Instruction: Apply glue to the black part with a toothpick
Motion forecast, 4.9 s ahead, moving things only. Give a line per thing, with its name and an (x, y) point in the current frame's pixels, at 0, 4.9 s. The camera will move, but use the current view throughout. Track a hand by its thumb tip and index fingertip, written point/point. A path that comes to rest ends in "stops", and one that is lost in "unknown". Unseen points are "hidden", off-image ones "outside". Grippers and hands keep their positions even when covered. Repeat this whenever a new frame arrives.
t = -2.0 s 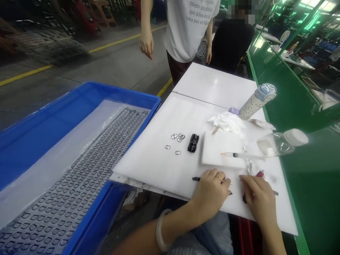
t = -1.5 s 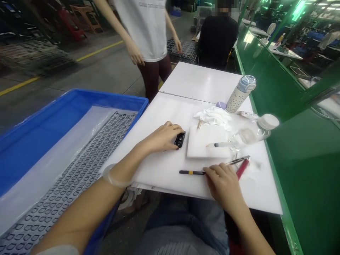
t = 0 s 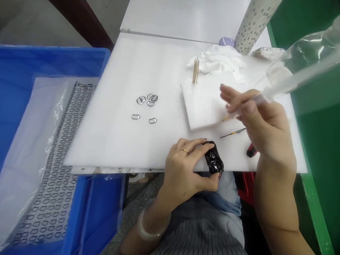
left hand: (212, 169)/(213, 146) (221, 166)/(214, 144)

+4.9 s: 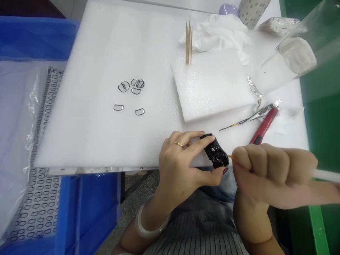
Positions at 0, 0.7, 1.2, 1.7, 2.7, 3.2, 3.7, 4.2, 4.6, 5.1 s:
glue syringe with orange tip: hidden hidden hidden (263, 157) (287, 179) (287, 184) outside (310, 83) (286, 81) (286, 81)
wooden toothpick: hidden hidden hidden hidden hidden hidden hidden hidden (202, 22) (227, 165)
left hand: (220, 162)/(212, 138) (216, 162)/(212, 138) (216, 162)/(213, 139) (228, 161)/(214, 139) (230, 162)/(215, 140) (228, 159)/(214, 140) (221, 161)/(214, 142) (211, 165)/(215, 144) (207, 163)/(212, 143) (211, 160)/(211, 142)

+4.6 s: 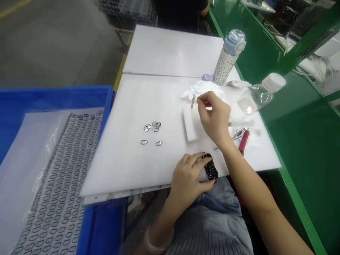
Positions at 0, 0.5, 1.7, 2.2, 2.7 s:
wooden toothpick: (198, 101) (223, 174) (227, 175) (223, 158) hidden
right hand: (203, 106)/(197, 110) (219, 175)/(220, 176) (223, 173)/(224, 175) (220, 157)/(218, 160) (269, 134)/(261, 143)

